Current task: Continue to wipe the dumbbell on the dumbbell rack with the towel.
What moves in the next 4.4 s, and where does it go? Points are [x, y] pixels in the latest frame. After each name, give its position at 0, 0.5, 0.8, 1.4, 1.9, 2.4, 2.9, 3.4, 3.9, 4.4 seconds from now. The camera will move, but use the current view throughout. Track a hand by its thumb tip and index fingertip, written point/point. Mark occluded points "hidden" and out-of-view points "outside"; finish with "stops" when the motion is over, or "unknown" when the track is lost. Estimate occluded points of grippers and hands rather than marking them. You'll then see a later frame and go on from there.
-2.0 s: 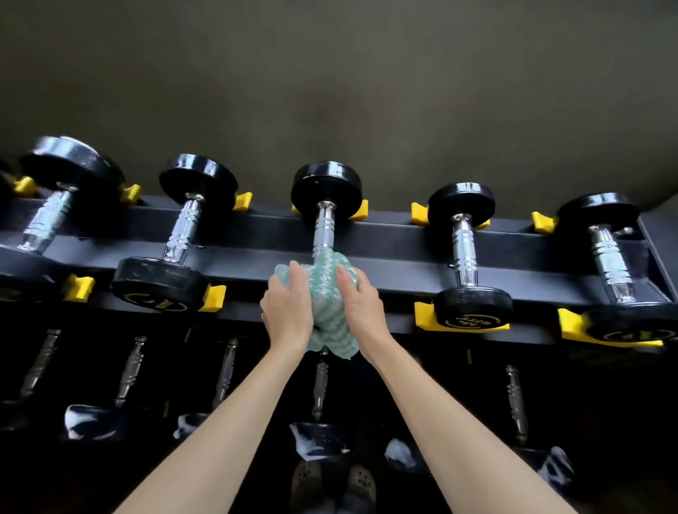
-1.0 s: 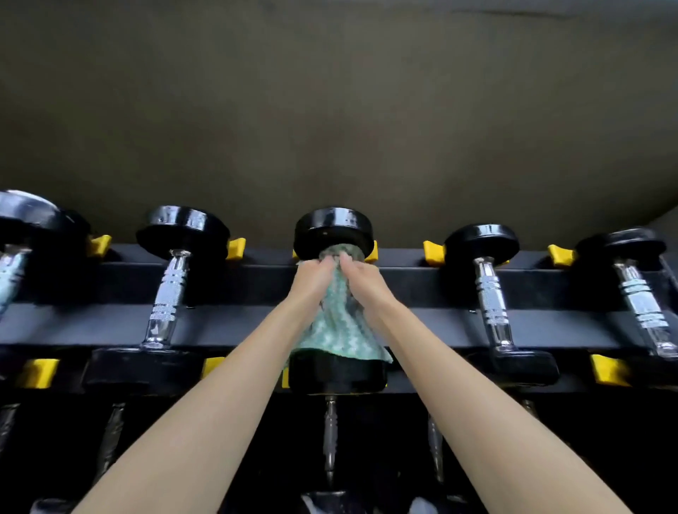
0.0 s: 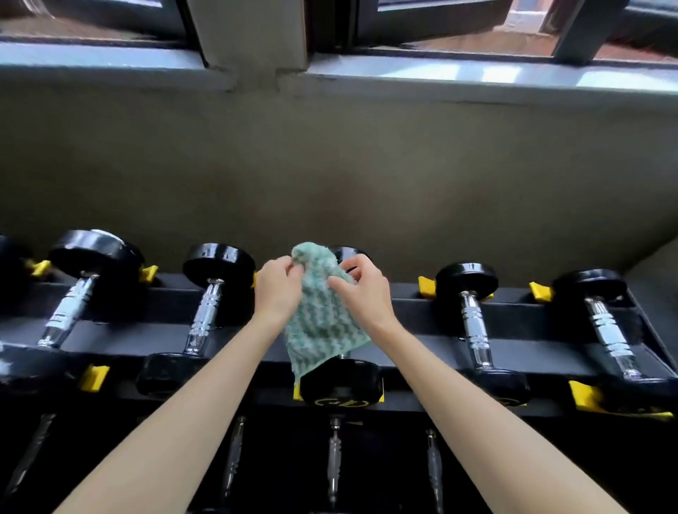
green and white striped towel: [320, 307] [337, 276] [351, 281] [357, 271] [372, 254] [329, 261] [325, 307] [252, 270] [197, 255] [232, 253]
left hand: [296, 261]/[294, 282] [305, 256]/[311, 261] [349, 246]/[347, 258] [382, 284]/[376, 283] [361, 220]/[348, 234] [306, 244]/[317, 260] [309, 260]/[294, 286] [201, 242]/[216, 249] [153, 271]/[173, 272] [216, 250]/[220, 261]
right hand: [330, 278]/[338, 272] [357, 246]/[355, 250] [363, 254]/[358, 253] [402, 302]/[400, 298] [406, 251]/[405, 252] [341, 243]/[336, 252] [346, 272]/[352, 292] [298, 253]/[293, 272] [224, 246]/[231, 255] [241, 242]/[234, 239]

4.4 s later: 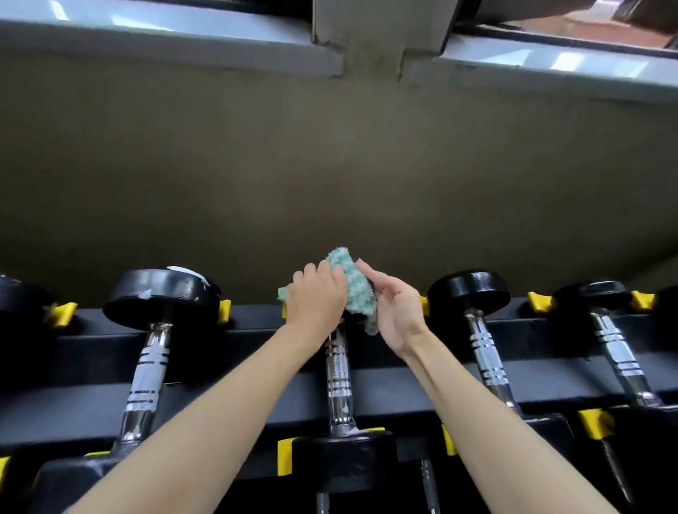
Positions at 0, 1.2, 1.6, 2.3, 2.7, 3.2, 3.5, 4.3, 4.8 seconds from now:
green and white striped towel: [352, 286] [318, 282] [335, 281] [333, 343] [337, 367] [340, 410] [351, 444] [319, 442] [343, 446]
left hand: [330, 284]/[331, 295] [287, 279]/[297, 291] [303, 280]/[305, 282] [324, 310]/[319, 329] [334, 338]/[326, 358] [309, 413]/[302, 427] [320, 427]/[314, 426] [302, 447]/[315, 434] [401, 473]/[391, 427]
right hand: [372, 275]/[350, 268] [306, 254]/[297, 276] [337, 263]/[336, 284] [334, 321]/[347, 345] [337, 352]/[333, 364] [357, 411]/[368, 421] [351, 430]/[367, 434] [329, 455]/[314, 436] [386, 490]/[376, 482]

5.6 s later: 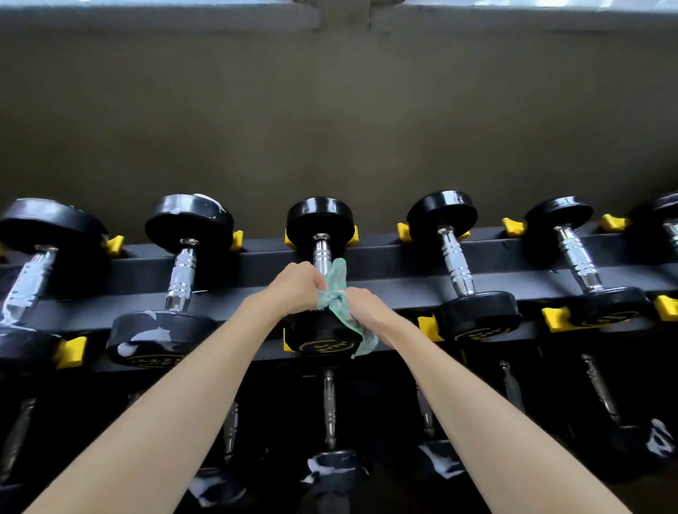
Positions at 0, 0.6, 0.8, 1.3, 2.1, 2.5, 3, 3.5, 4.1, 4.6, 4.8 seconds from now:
green and white striped towel: [338, 300] [298, 326] [278, 373] [235, 426] [312, 316] [303, 319] [249, 341] [223, 350] [207, 348] [180, 316] [145, 302]
left hand: [320, 295]/[323, 298] [262, 330]/[279, 333] [232, 333]/[231, 342] [248, 360]/[244, 377] [232, 290]/[246, 272] [240, 279]/[253, 266] [89, 325]/[119, 293] [118, 370]/[121, 335] [100, 376]/[119, 334] [119, 368]/[122, 332] [101, 369]/[125, 328]
right hand: [346, 297]/[331, 308] [298, 327]/[304, 339] [282, 364]/[303, 372] [247, 417]/[232, 424] [311, 320]/[309, 322] [305, 311]/[295, 311] [256, 351]/[251, 336] [239, 346]/[215, 335] [209, 358]/[183, 360] [171, 327]/[148, 338] [138, 308]/[147, 311]

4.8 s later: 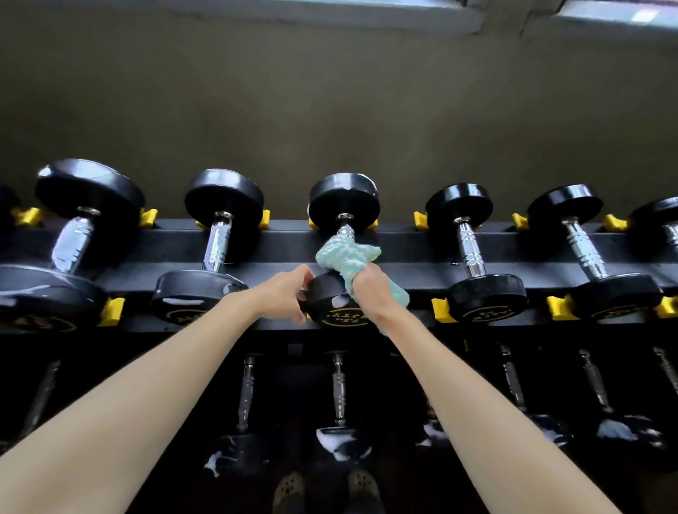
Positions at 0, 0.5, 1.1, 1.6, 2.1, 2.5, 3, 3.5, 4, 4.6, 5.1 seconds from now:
green and white striped towel: [352, 263] [336, 288] [363, 292] [439, 305] [392, 244] [351, 239] [351, 255] [352, 262] [375, 273] [394, 251] [313, 206]
left hand: [304, 321]/[312, 287] [285, 278]/[285, 252] [316, 264]/[316, 238] [360, 250]/[371, 220] [338, 215]/[364, 208] [327, 207]/[317, 216] [353, 215]/[351, 228] [351, 270]/[334, 276] [355, 263]/[342, 275] [388, 222]/[373, 212] [282, 183]/[283, 181]
right hand: [354, 266]/[345, 272] [323, 315]/[331, 313] [387, 311]/[366, 303] [459, 292]/[431, 286] [417, 225]/[434, 203] [381, 217]/[384, 224] [352, 220]/[348, 238] [357, 270]/[370, 278] [378, 262]/[399, 258] [427, 239]/[419, 234] [332, 208]/[323, 202]

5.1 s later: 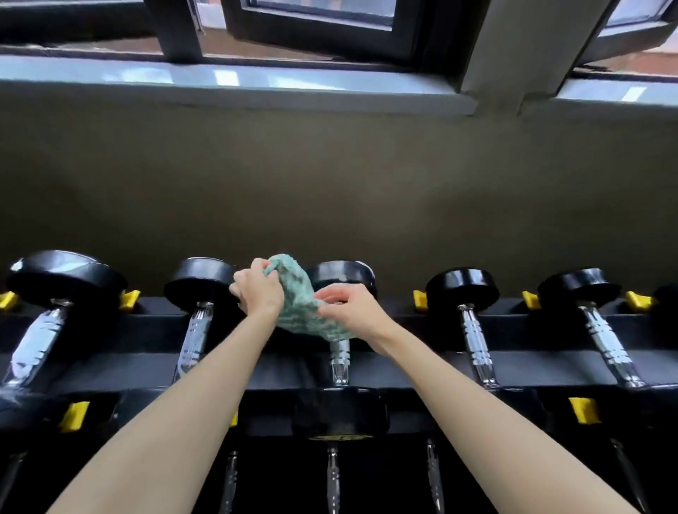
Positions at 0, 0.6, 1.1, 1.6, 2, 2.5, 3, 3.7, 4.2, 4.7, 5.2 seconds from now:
green and white striped towel: [300, 300] [310, 324] [329, 265] [334, 267] [335, 268] [313, 301] [345, 294] [418, 276] [402, 286] [376, 307] [359, 274]
left hand: [268, 271]/[270, 267] [304, 279]/[309, 280] [328, 253]/[339, 259] [380, 262]/[382, 273] [386, 283]/[385, 296] [307, 280]/[302, 285] [355, 256]/[371, 252] [404, 251]/[412, 264] [379, 236]/[393, 239] [322, 295]/[331, 262] [313, 294]/[329, 258]
right hand: [319, 310]/[309, 302] [354, 324]/[346, 329] [359, 322]/[346, 323] [412, 320]/[392, 315] [419, 317]/[399, 311] [388, 314]/[369, 300] [359, 281]/[358, 270] [432, 257]/[423, 238] [409, 262]/[403, 252] [375, 293]/[366, 289] [357, 284]/[351, 257]

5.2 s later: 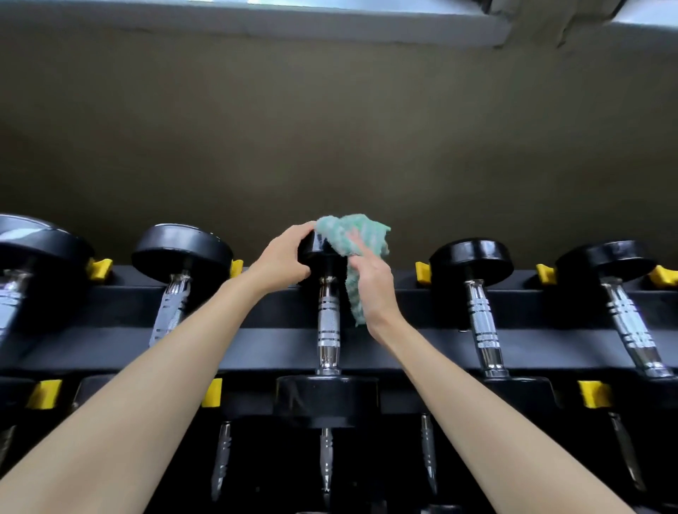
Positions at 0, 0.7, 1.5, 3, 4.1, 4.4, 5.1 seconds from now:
green and white striped towel: [354, 246] [341, 301] [324, 368] [229, 471] [187, 421] [202, 394] [73, 374]
left hand: [302, 267]/[320, 226] [297, 294]/[316, 289] [284, 368]/[272, 374] [39, 474]/[21, 405] [72, 435]/[78, 386] [83, 434]/[91, 384] [25, 393]/[55, 336]
right hand: [351, 257]/[345, 226] [338, 308]/[319, 299] [339, 380]/[322, 392] [234, 464]/[240, 428] [207, 403]/[193, 390] [199, 398]/[203, 373] [69, 396]/[72, 369]

